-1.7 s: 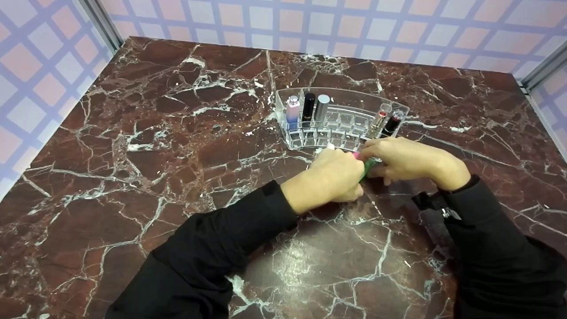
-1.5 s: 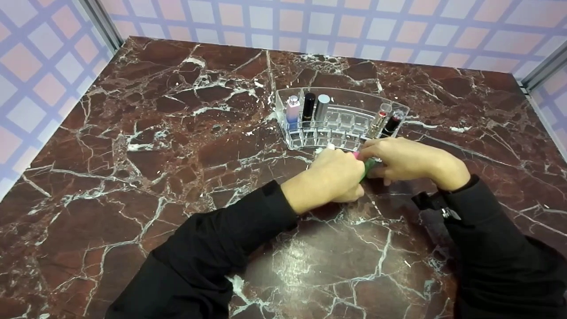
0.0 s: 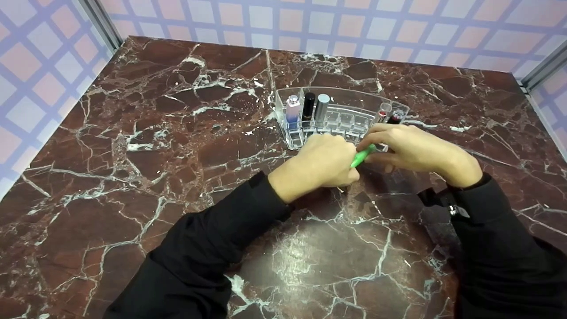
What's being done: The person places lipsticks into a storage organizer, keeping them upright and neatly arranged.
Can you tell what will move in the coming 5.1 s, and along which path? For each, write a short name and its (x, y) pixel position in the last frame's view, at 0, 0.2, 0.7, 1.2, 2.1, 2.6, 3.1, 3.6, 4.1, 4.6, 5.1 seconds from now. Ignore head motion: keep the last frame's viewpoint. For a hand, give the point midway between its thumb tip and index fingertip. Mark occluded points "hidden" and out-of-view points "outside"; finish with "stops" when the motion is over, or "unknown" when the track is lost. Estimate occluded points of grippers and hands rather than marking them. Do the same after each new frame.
green lipstick tube: (361, 158) (359, 156) (354, 149) (354, 138) (355, 127) (356, 125) (357, 127) (358, 131) (361, 123) (366, 109) (368, 106)
left hand: (342, 166) (340, 165) (334, 157) (330, 144) (334, 137) (335, 133) (337, 138) (339, 146) (344, 139) (355, 124) (362, 119)
right hand: (360, 155) (361, 152) (363, 146) (364, 137) (367, 123) (368, 120) (368, 118) (365, 119) (366, 112) (368, 97) (370, 93)

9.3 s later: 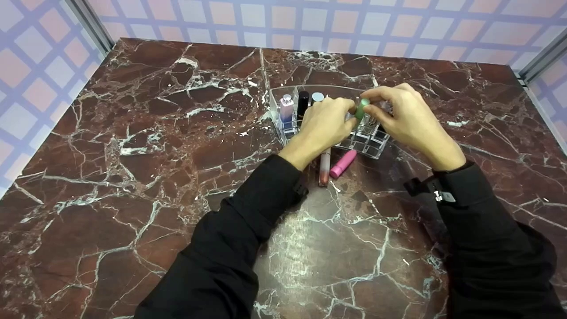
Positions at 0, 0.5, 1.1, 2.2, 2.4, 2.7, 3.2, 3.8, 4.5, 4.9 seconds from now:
magenta pink lipstick tube: (343, 163) (343, 163) (343, 163) (343, 163) (343, 163) (343, 163) (343, 163) (344, 178) stops
left hand: (353, 115) (354, 114) (354, 112) (340, 124) (337, 128) (329, 135) (320, 142) (324, 147) (327, 149) (319, 150)
right hand: (359, 102) (359, 101) (360, 101) (364, 93) (361, 97) (349, 125) (335, 159) (330, 172) (332, 176) (334, 175)

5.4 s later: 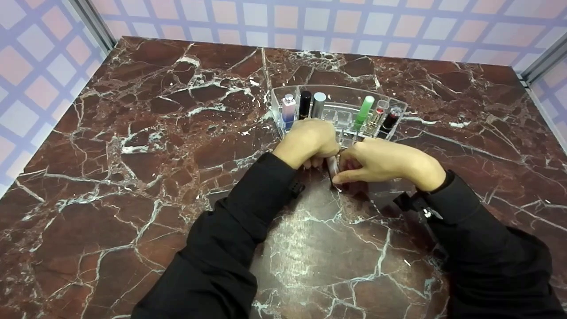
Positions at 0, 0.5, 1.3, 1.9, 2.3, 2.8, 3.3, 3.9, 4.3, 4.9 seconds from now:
reddish lip gloss with pale cap: (333, 167) (334, 167) (334, 168) (334, 167) (332, 167) (337, 162) (338, 159) (341, 149) (342, 141) (344, 136)
magenta pink lipstick tube: (347, 166) (349, 163) (345, 158) (343, 156) (343, 155) (346, 167) stops
left hand: (323, 154) (325, 156) (332, 150) (323, 150) (320, 156) (318, 153) (323, 139) (330, 122) (331, 115) (335, 109)
right hand: (338, 177) (343, 177) (343, 181) (344, 183) (344, 182) (348, 171) (348, 174) (346, 166) (345, 159) (345, 154)

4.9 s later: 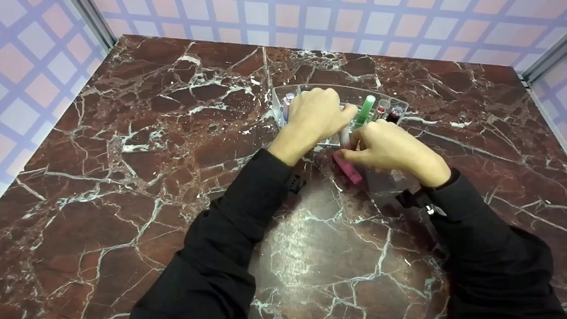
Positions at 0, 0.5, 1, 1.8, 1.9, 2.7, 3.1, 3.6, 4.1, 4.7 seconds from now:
reddish lip gloss with pale cap: (345, 136) (346, 124) (348, 85) (344, 83) (344, 83) (345, 84) (344, 86) (342, 90) stops
left hand: (336, 108) (340, 98) (341, 84) (340, 80) (341, 80) (342, 79) (340, 83) (337, 91) stops
right hand: (346, 153) (337, 138) (333, 107) (338, 109) (337, 108) (337, 110) (334, 107) stops

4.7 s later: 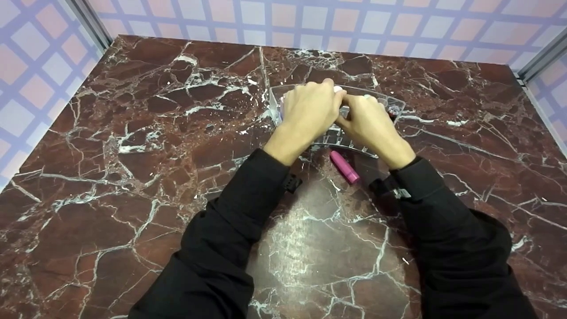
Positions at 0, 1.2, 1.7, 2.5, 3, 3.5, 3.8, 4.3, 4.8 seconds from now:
reddish lip gloss with pale cap: (338, 90) (337, 90) (336, 91) (331, 101) stops
left hand: (333, 92) (330, 86) (330, 83) (333, 107) (338, 132) (336, 153) (333, 156) stops
right hand: (330, 107) (332, 108) (331, 107) (356, 164) (365, 187) (359, 192) (359, 193) (355, 186) (350, 183)

